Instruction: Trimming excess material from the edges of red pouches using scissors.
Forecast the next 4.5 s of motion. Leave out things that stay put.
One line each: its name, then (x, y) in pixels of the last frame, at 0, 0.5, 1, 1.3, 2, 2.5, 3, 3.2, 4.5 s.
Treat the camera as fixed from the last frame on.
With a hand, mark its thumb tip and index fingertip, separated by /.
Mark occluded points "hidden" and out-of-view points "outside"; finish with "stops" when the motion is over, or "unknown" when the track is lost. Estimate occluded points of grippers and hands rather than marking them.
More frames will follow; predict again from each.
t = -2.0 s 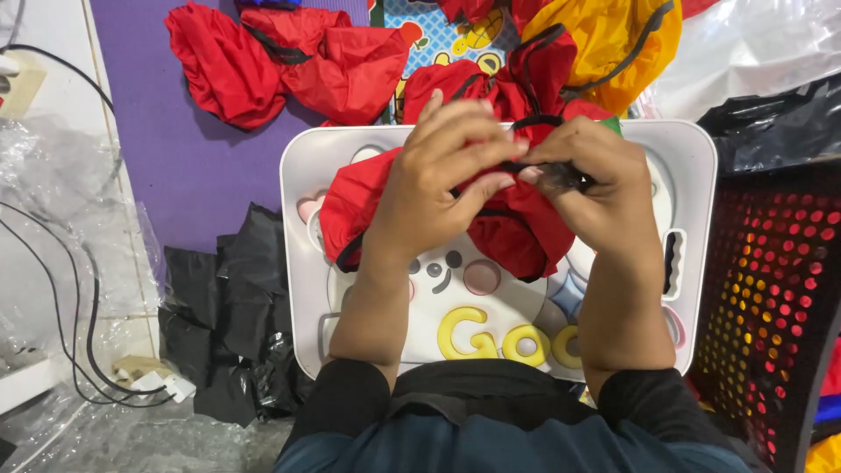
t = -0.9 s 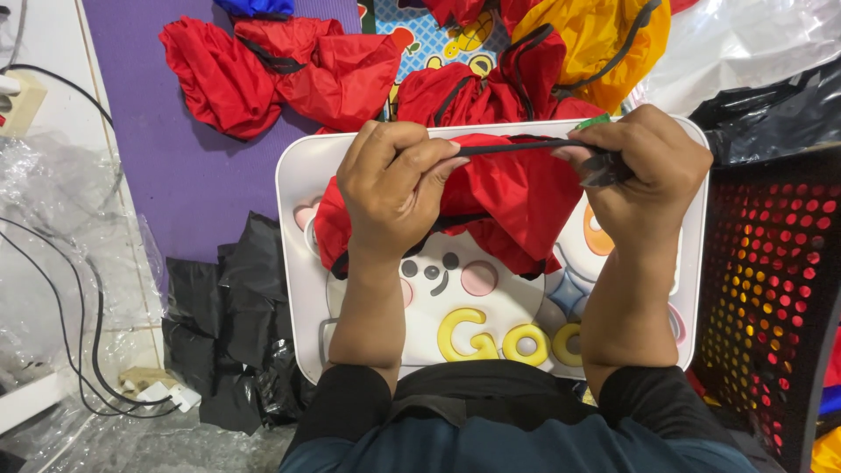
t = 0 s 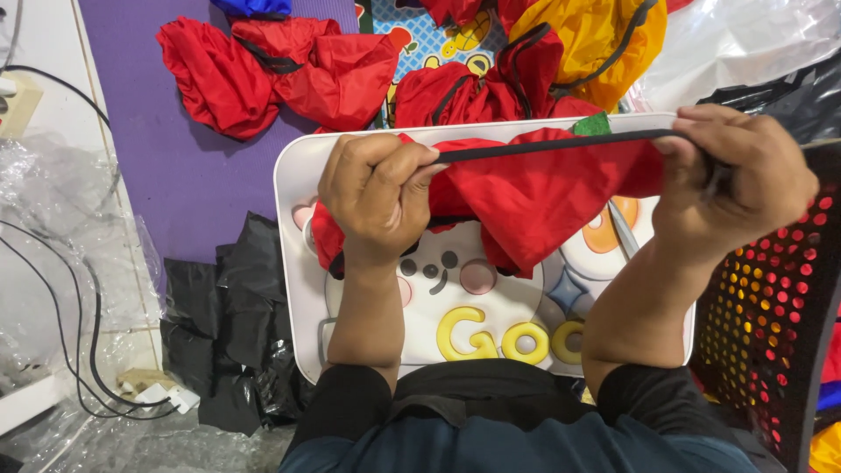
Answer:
red pouch with black trim: (506, 191) (502, 193) (502, 194) (501, 185) (490, 185) (493, 207) (476, 194) (474, 188) (479, 171)
black thread snips: (712, 175) (676, 155) (630, 163) (645, 176) (649, 155) (576, 179) (586, 173) (606, 151) (637, 166)
left hand: (439, 160)/(429, 152) (428, 159)/(432, 176) (466, 158)/(463, 152) (400, 155)/(411, 178) (424, 154)/(420, 158) (512, 175)/(508, 146) (476, 172)/(466, 150) (454, 158)/(444, 166) (442, 162)/(436, 155)
right hand: (659, 135)/(684, 135) (605, 142)/(616, 150) (577, 153)/(585, 150) (620, 110)/(647, 138) (599, 145)/(599, 152) (528, 173)/(524, 174) (539, 169)/(542, 168) (560, 144)/(566, 148) (602, 137)/(600, 134)

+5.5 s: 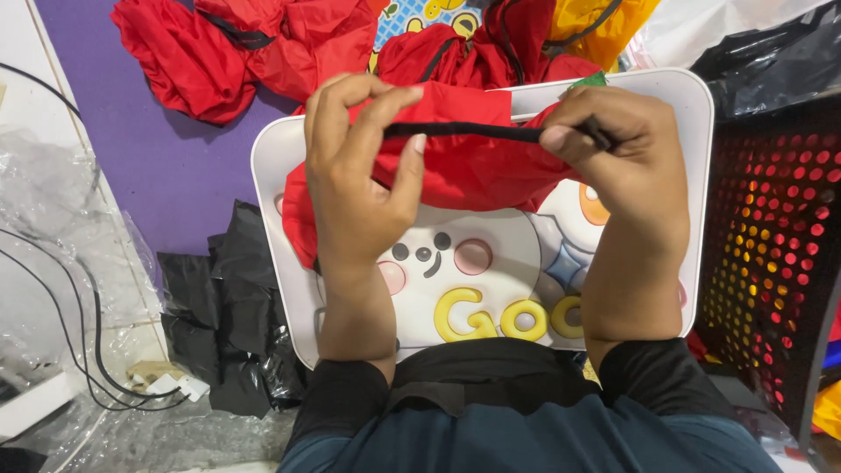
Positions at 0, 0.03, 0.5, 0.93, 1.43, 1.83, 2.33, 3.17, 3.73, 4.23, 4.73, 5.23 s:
red pouch with black trim: (453, 158) (454, 158) (442, 143) (444, 141) (439, 139) (445, 139) (436, 143) (417, 133) (420, 140) (425, 141) (432, 141) (437, 150)
black thread snips: (595, 134) (593, 137) (609, 138) (601, 147) (648, 130) (645, 130) (619, 132) (565, 159) (568, 166) (673, 112) (563, 167) (627, 122)
left hand: (416, 135)/(421, 103) (420, 134)/(424, 89) (441, 154)/(441, 159) (460, 156)/(439, 144) (389, 125)/(390, 145) (416, 135)/(405, 131) (417, 153)/(413, 169) (486, 155)/(486, 146) (485, 175)/(464, 170) (461, 187)/(477, 172) (468, 184)/(485, 171) (444, 176)/(443, 167)
right hand: (544, 131)/(553, 153) (542, 133)/(550, 155) (559, 134)/(557, 143) (536, 144)/(545, 137) (616, 88)/(618, 80) (598, 112)/(588, 105) (569, 124)/(573, 133) (506, 143)/(505, 140) (527, 165)/(504, 140) (622, 88)/(597, 86) (507, 176)/(490, 168) (560, 136)/(574, 137)

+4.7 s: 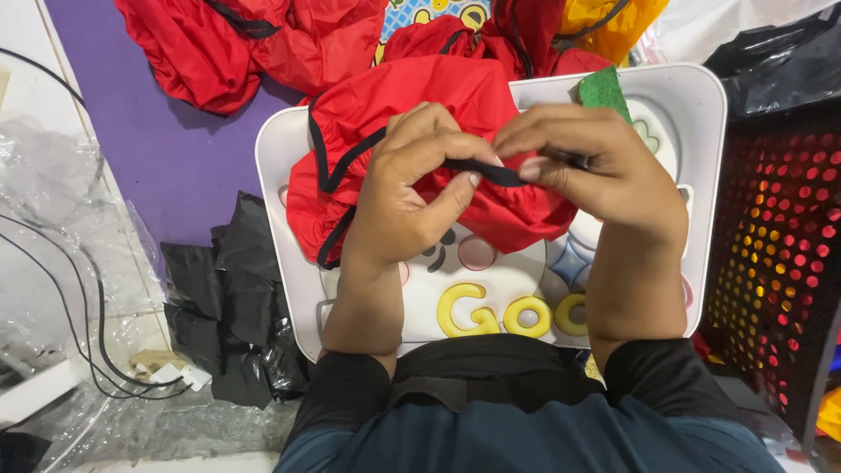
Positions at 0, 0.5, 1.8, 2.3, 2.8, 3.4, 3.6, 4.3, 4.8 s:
red pouch with black trim: (440, 131) (445, 141) (421, 133) (442, 130) (446, 133) (433, 130) (445, 134) (449, 146) (458, 140)
black thread snips: (573, 160) (640, 115) (606, 134) (606, 144) (632, 150) (623, 144) (606, 147) (633, 116) (591, 149)
left hand: (475, 176)/(494, 163) (452, 168)/(451, 158) (486, 151)/(497, 151) (490, 163)/(483, 137) (436, 141)/(438, 172) (405, 128)/(419, 137) (465, 155)/(451, 146) (428, 132)/(430, 156) (471, 118)/(466, 127)
right hand: (516, 169)/(498, 161) (570, 129)/(585, 130) (537, 131)/(551, 125) (541, 131)/(556, 125) (593, 114)/(626, 127) (567, 113)/(569, 107) (538, 138)/(535, 132) (582, 118)/(586, 134) (537, 135)/(531, 129)

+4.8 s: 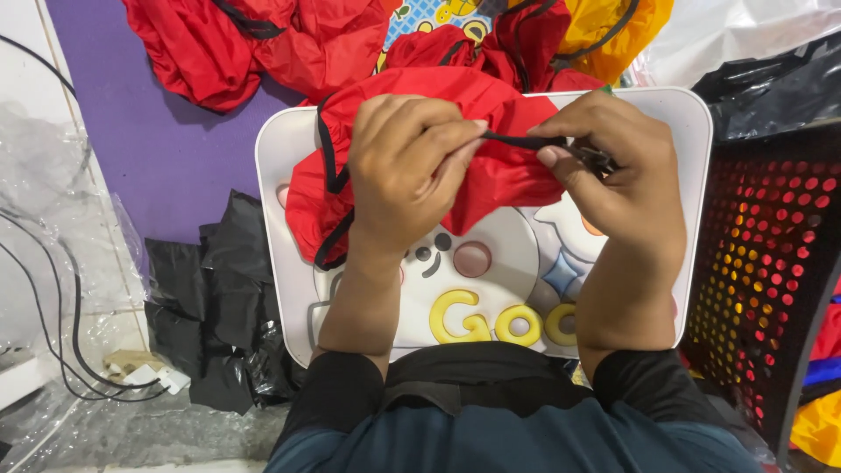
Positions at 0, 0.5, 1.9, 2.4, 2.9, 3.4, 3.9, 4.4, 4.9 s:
red pouch with black trim: (467, 145) (472, 137) (470, 155) (476, 148) (481, 139) (479, 136) (488, 135) (492, 130) (485, 161)
black thread snips: (594, 159) (611, 198) (678, 115) (651, 139) (599, 159) (616, 167) (627, 169) (635, 147) (650, 136)
left hand: (481, 124)/(476, 131) (443, 147)/(445, 158) (425, 148)/(413, 169) (472, 146)/(461, 151) (441, 134)/(470, 156) (382, 150)/(399, 180) (382, 158)/(397, 186) (431, 148)/(460, 134) (416, 126)/(445, 128)
right hand: (543, 144)/(537, 138) (591, 139)/(613, 121) (618, 118)/(613, 124) (576, 127)/(596, 128) (567, 115)/(581, 119) (610, 117)/(609, 130) (614, 115)/(623, 136) (609, 123)/(600, 119) (592, 136)/(594, 145)

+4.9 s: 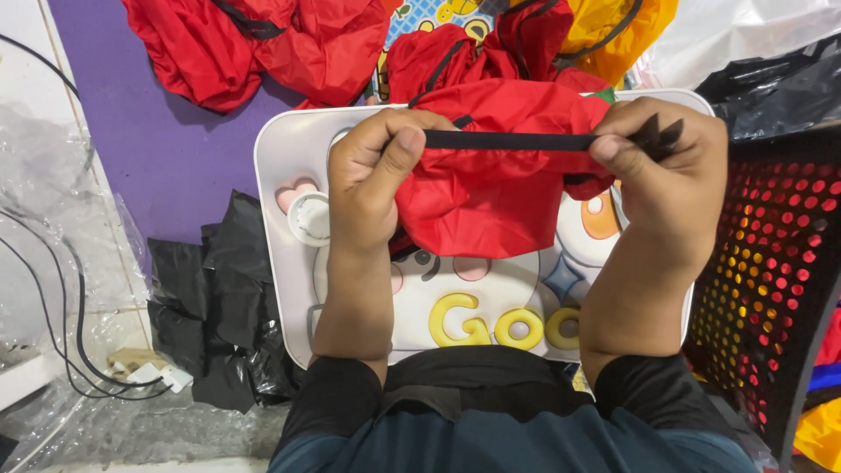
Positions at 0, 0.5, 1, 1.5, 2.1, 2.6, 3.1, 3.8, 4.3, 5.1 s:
red pouch with black trim: (486, 164) (488, 173) (495, 166) (504, 153) (535, 120) (532, 121) (525, 136) (494, 143) (478, 158) (497, 156)
black thread snips: (654, 139) (646, 145) (620, 161) (605, 166) (670, 175) (668, 166) (615, 152) (607, 144) (626, 134) (595, 170)
left hand: (415, 129)/(445, 131) (419, 134)/(449, 138) (484, 172)/(461, 126) (404, 140)/(429, 155) (372, 158)/(392, 169) (373, 158)/(394, 165) (494, 164)/(481, 105) (418, 135)/(427, 150) (375, 133)/(381, 149) (447, 148)/(457, 155)
right hand: (595, 139)/(598, 147) (589, 152)/(588, 151) (558, 134)/(576, 137) (616, 116)/(608, 123) (685, 109)/(665, 133) (665, 104)/(657, 120) (595, 109)/(590, 115) (564, 115)/(551, 115) (577, 135)/(573, 137) (547, 134)/(570, 144)

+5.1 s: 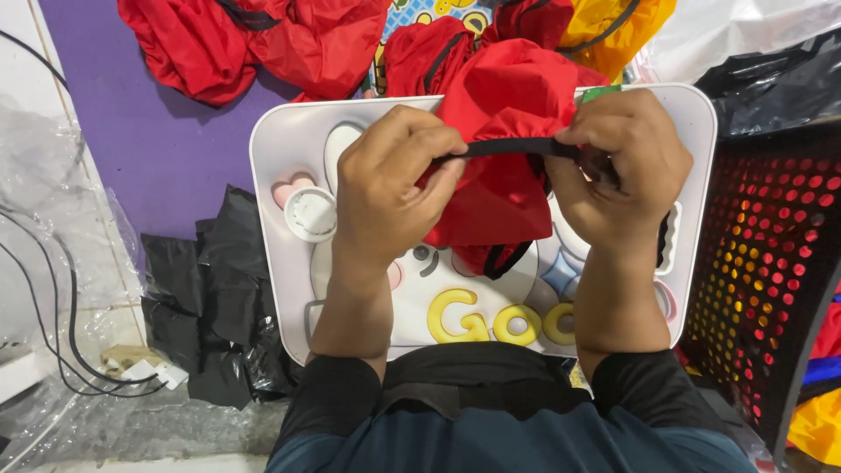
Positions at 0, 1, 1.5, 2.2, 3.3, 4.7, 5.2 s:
red pouch with black trim: (499, 151) (494, 139) (498, 143) (503, 148) (493, 154) (479, 151) (479, 151)
black thread snips: (598, 166) (636, 183) (638, 187) (634, 178) (614, 199) (593, 130) (585, 126)
left hand: (448, 142)/(459, 149) (373, 156)/(357, 196) (362, 157)/(382, 134) (464, 156)/(453, 98) (420, 150)/(422, 167) (503, 154)/(507, 137) (504, 159)/(506, 134)
right hand: (550, 129)/(573, 139) (611, 127)/(628, 150) (580, 118)/(616, 145) (573, 129)/(601, 144) (549, 134)/(590, 170) (535, 132)/(541, 129) (537, 138)/(542, 130)

